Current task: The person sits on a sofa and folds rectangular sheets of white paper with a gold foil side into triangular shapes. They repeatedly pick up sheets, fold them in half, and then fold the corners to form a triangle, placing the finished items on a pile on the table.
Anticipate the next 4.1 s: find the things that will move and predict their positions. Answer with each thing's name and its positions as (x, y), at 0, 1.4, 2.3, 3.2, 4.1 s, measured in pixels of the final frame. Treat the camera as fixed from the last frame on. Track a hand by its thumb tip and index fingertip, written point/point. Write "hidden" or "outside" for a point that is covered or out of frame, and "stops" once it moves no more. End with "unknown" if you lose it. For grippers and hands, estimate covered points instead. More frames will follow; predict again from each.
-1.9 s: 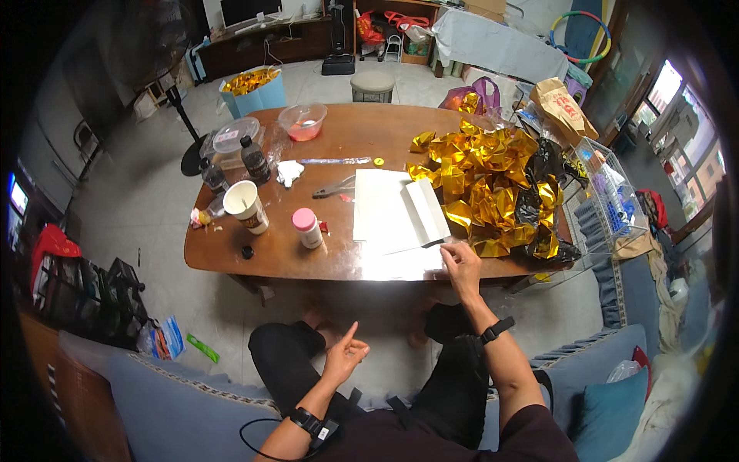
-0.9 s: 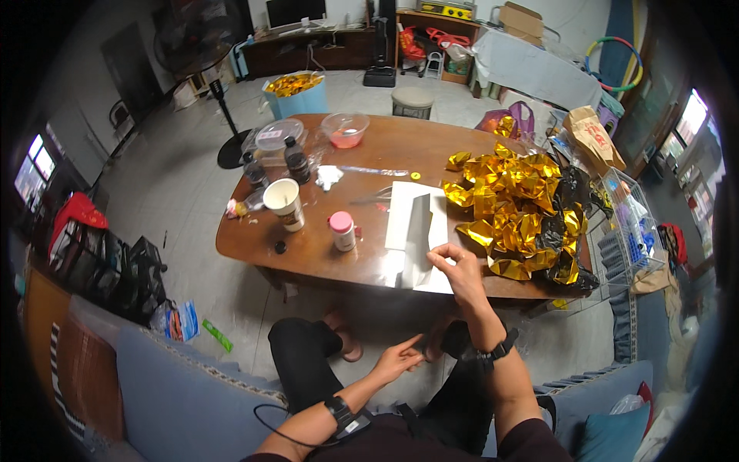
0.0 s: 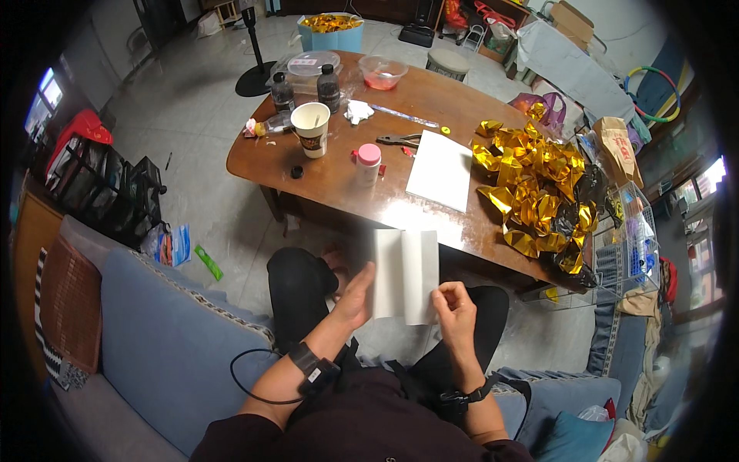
white and gold foil paper sheet: (405, 275) (400, 305) (394, 325) (395, 332) (395, 326)
left hand: (373, 264)/(392, 259) (402, 296)/(407, 298) (398, 302)/(404, 296) (388, 309)/(401, 307) (406, 300)/(412, 282)
right hand: (436, 292)/(438, 294) (422, 287)/(424, 286) (419, 291)/(416, 292) (420, 292)/(411, 291) (419, 293)/(418, 293)

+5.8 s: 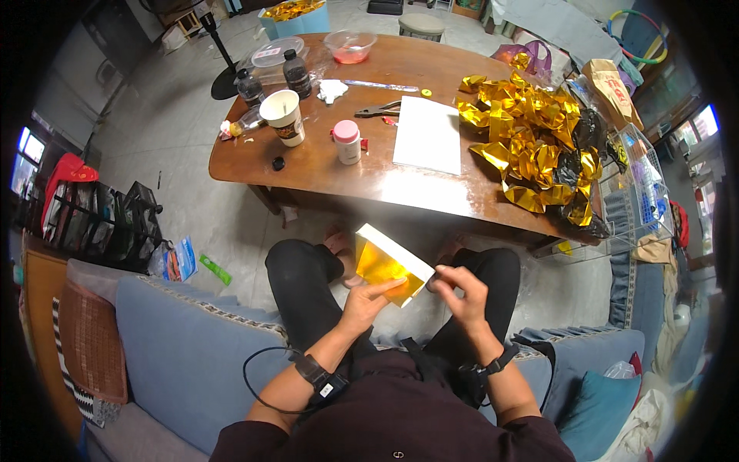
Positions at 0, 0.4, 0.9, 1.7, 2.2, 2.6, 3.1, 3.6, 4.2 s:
white and gold foil paper sheet: (390, 266) (390, 255) (391, 254) (418, 254) (405, 293) (405, 294) (407, 294) (405, 261) (404, 261)
left hand: (391, 295)/(401, 279) (396, 292)/(403, 282) (389, 276)/(391, 271) (367, 274)/(371, 257) (380, 289)/(387, 282) (375, 286)/(382, 278) (365, 291)/(374, 281) (369, 267)/(371, 264) (375, 271)/(376, 260)
right hand: (437, 282)/(440, 270) (421, 291)/(421, 285) (416, 285)/(422, 276) (444, 266)/(441, 263) (436, 281)/(429, 277) (438, 286)/(432, 280) (441, 293)/(439, 283) (441, 267)/(441, 265) (434, 272)/(438, 264)

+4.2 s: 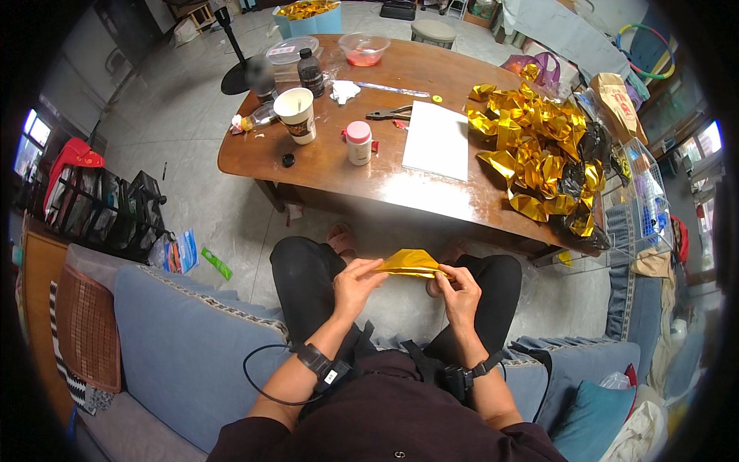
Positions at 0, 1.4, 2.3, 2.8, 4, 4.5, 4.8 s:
white and gold foil paper sheet: (410, 263) (406, 275) (399, 285) (405, 267) hidden hidden hidden
left hand: (381, 271)/(382, 261) (392, 286)/(372, 244) (383, 267)/(366, 229) (395, 284)/(371, 242) (398, 291)/(391, 263) (390, 276)/(385, 250) (398, 192)/(397, 170)
right hand: (438, 276)/(443, 268) (417, 286)/(420, 289) (417, 283)/(419, 285) (424, 277)/(425, 283) (457, 184)/(459, 179) (443, 174)/(445, 172) (443, 176)/(445, 170)

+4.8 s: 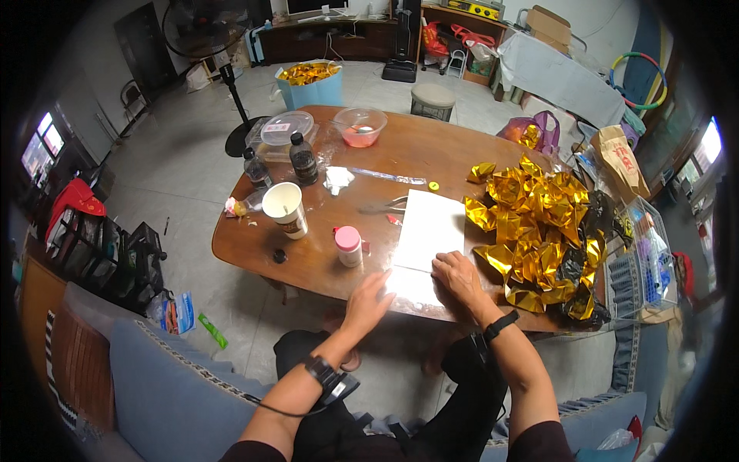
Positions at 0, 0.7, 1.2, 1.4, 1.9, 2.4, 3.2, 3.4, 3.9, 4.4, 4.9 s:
white and gold foil paper sheet: (431, 230) (431, 230) (431, 230) (431, 230) (431, 230) (431, 232) (424, 250) (423, 272) (422, 287) stops
white bottle with pink lid: (349, 246) (328, 229) stops
left hand: (390, 294)/(389, 273) (338, 240)/(300, 211) (404, 268)/(401, 231) (403, 259)/(389, 221) (402, 254)/(385, 228) (390, 260)/(402, 231) (378, 285)/(404, 274) (380, 311)/(401, 301) (391, 293)/(386, 279) (391, 289)/(393, 264) (391, 286)/(394, 264)
right hand: (438, 272)/(439, 267) (446, 276)/(466, 252) (449, 278)/(466, 252) (443, 279)/(462, 251) (439, 281)/(448, 258) (428, 271)/(428, 259) (457, 288)/(448, 276) (458, 315)/(450, 306) (450, 305)/(467, 292) (451, 301)/(465, 289) (444, 303)/(449, 288)

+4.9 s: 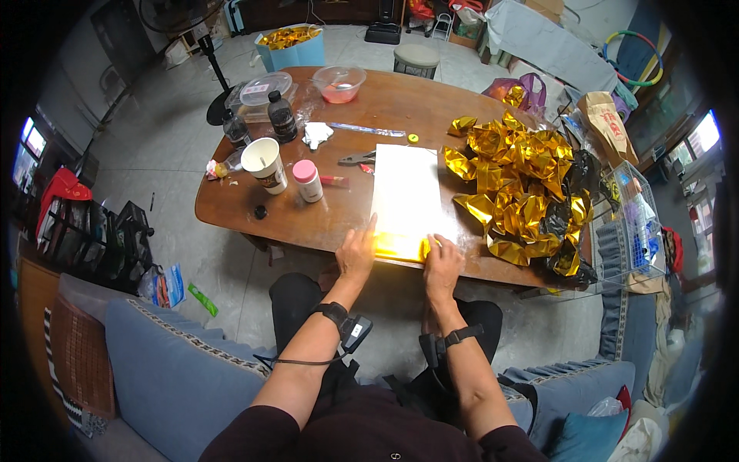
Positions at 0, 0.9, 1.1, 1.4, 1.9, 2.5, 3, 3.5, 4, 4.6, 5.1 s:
white and gold foil paper sheet: (403, 238) (406, 237) (406, 238) (408, 238) (408, 219) (405, 226) (403, 226) (410, 226) (413, 223) (391, 255) (403, 244)
left hand: (373, 237)/(374, 215) (399, 275)/(393, 237) (398, 268)/(393, 238) (395, 258)/(399, 236) (389, 224)/(377, 190) (387, 220)/(382, 204) (421, 251)/(411, 211) (420, 245)/(408, 213) (398, 232)/(401, 217) (382, 232)/(383, 226) (373, 249)/(388, 236)
right hand: (426, 255)/(431, 239) (413, 277)/(423, 251) (414, 264)/(422, 242) (422, 257)/(420, 236) (428, 228)/(438, 208) (428, 223)/(438, 213) (413, 237)/(418, 212) (425, 243)/(422, 229) (431, 235)/(426, 229) (412, 270)/(413, 242) (434, 259)/(431, 249)

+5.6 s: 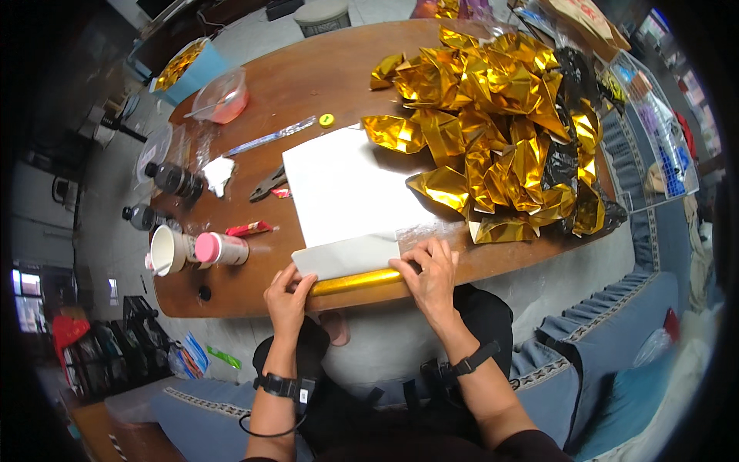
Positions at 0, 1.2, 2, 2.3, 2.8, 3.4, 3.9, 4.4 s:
white and gold foil paper sheet: (350, 264) (351, 255) (365, 254) (363, 253) (362, 267) (350, 268) (354, 266) (350, 248)
left hand: (312, 277)/(302, 262) (400, 284)/(386, 253) (362, 291)/(343, 257) (340, 246)/(342, 223) (335, 267)/(339, 253) (393, 298)/(371, 254) (354, 301)/(312, 260) (340, 325)/(290, 302)
right hand: (398, 261)/(407, 261) (404, 278)/(385, 263) (388, 239)/(387, 217) (389, 241)/(384, 230) (395, 256)/(383, 245) (395, 279)/(387, 249) (393, 260)/(389, 245) (384, 231)/(395, 226)

